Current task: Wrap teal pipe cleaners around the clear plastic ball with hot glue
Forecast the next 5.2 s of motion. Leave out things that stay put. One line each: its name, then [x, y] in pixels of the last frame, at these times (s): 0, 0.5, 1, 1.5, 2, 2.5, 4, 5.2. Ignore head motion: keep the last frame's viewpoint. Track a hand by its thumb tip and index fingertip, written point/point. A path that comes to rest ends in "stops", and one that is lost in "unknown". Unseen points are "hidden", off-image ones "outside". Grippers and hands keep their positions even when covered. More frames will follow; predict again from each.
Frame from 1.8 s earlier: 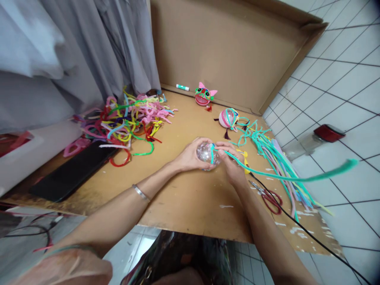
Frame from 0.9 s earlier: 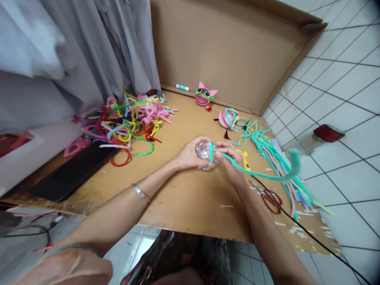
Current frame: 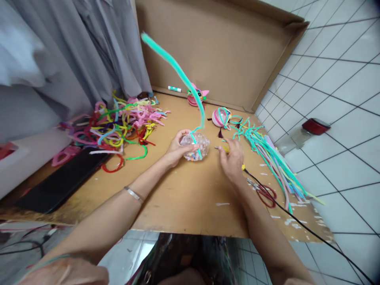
long teal pipe cleaner: [189, 84] [195, 79] [191, 98] [228, 90] [231, 90] [218, 92] [235, 88] [231, 89]
yellow hot glue gun: [226, 148] [230, 151] [230, 135] stops
left hand: [199, 147]/[191, 135] [199, 149]/[191, 135] [202, 152]/[196, 137] [203, 156]/[198, 139] stops
right hand: [219, 146]/[220, 140] [229, 154]/[237, 158] [228, 144]/[235, 138] stops

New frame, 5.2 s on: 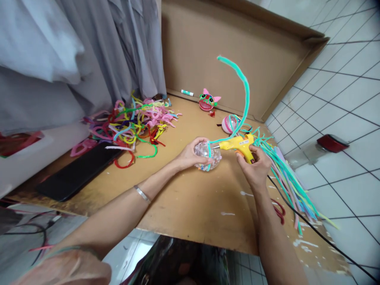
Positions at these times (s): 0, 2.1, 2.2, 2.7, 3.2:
long teal pipe cleaner: [248, 99] [225, 99] [227, 100] [227, 102] [223, 102]
yellow hot glue gun: [239, 144] [235, 161] stops
round teal and pink animal-face ornament with loop and tassels: [230, 124] [224, 124] [221, 126] [214, 131] [214, 130]
right hand: [238, 153]/[244, 149] [219, 130]/[230, 121] [218, 133]/[230, 122] [214, 141]/[218, 125] [227, 140]/[235, 145]

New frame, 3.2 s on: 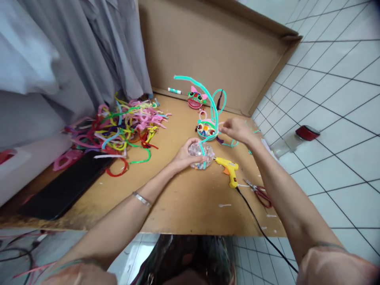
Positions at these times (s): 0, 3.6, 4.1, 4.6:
clear plastic ball: [201, 155] [209, 166] [206, 160] [205, 159]
long teal pipe cleaner: [212, 101] [244, 119] [219, 112] [220, 106]
left hand: [206, 159]/[200, 144] [212, 176]/[212, 156] [210, 168]/[207, 150] [209, 166]/[205, 147]
right hand: [218, 138]/[226, 141] [207, 132]/[209, 123] unknown

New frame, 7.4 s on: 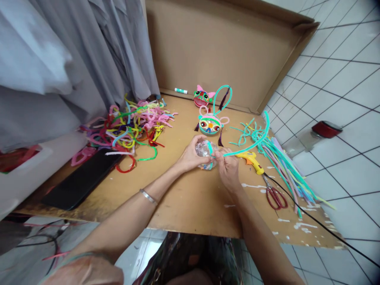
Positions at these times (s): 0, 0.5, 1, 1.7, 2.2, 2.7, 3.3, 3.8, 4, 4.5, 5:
clear plastic ball: [205, 153] [205, 154] [205, 155] [205, 155] [206, 156] [208, 154] [203, 155] [207, 159] [209, 161] [207, 162] [211, 168]
long teal pipe cleaner: [251, 147] [251, 148] [251, 148] [253, 148] [252, 148] [253, 150] [243, 143] [253, 141] [261, 155] [250, 129] [254, 203]
left hand: [210, 159]/[206, 140] [209, 158]/[209, 144] [210, 159]/[210, 145] [212, 158]/[212, 144] [211, 168]/[212, 145] [214, 166]/[213, 145] [211, 165]/[208, 145] [212, 171]/[212, 148] [212, 172]/[212, 149] [213, 172]/[213, 150] [215, 180]/[217, 157]
right hand: [217, 152]/[214, 162] [215, 152]/[212, 162] [217, 152]/[215, 163] [216, 152]/[212, 161] [216, 151]/[213, 160] [222, 148]/[213, 156] [212, 155]/[212, 155] [217, 153]/[214, 153] [219, 153]/[217, 155] [214, 154]/[212, 154] [222, 154]/[217, 156]

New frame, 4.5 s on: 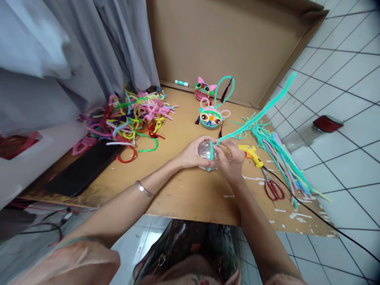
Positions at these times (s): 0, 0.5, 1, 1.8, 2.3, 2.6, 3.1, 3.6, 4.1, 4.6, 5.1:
clear plastic ball: [208, 154] [212, 160] [210, 158] [204, 145] [202, 144] [203, 145] stops
long teal pipe cleaner: [252, 120] [254, 193] [243, 178] [241, 134] [238, 125] [241, 135] [245, 144] [245, 142] [245, 140] [244, 139] [247, 144]
yellow hot glue gun: [251, 153] [251, 153] [251, 153] [247, 149] [233, 130] [232, 127] [234, 128] stops
left hand: [213, 164]/[214, 142] [215, 171]/[218, 149] [214, 167]/[216, 147] [209, 151]/[203, 134] [208, 148]/[202, 132] [208, 149]/[203, 132] [210, 152]/[204, 134] stops
right hand: [215, 146]/[213, 146] [223, 146]/[218, 147] [219, 146]/[213, 144] [247, 153]/[255, 155] [232, 136]/[238, 132] [231, 136]/[238, 130] [232, 138]/[239, 131] stops

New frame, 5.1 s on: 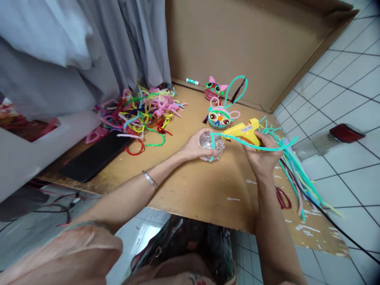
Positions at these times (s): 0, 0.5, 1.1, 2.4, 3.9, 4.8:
long teal pipe cleaner: [255, 147] [255, 153] [255, 152] [254, 139] [266, 154] [262, 156]
yellow hot glue gun: [245, 131] [246, 131] [247, 131] [243, 147] [255, 163] [255, 163]
right hand: [242, 141]/[250, 134] [243, 140]/[250, 135] [243, 139]/[251, 135] [243, 150]/[246, 153] [227, 147]/[220, 150] [223, 152]/[218, 153]

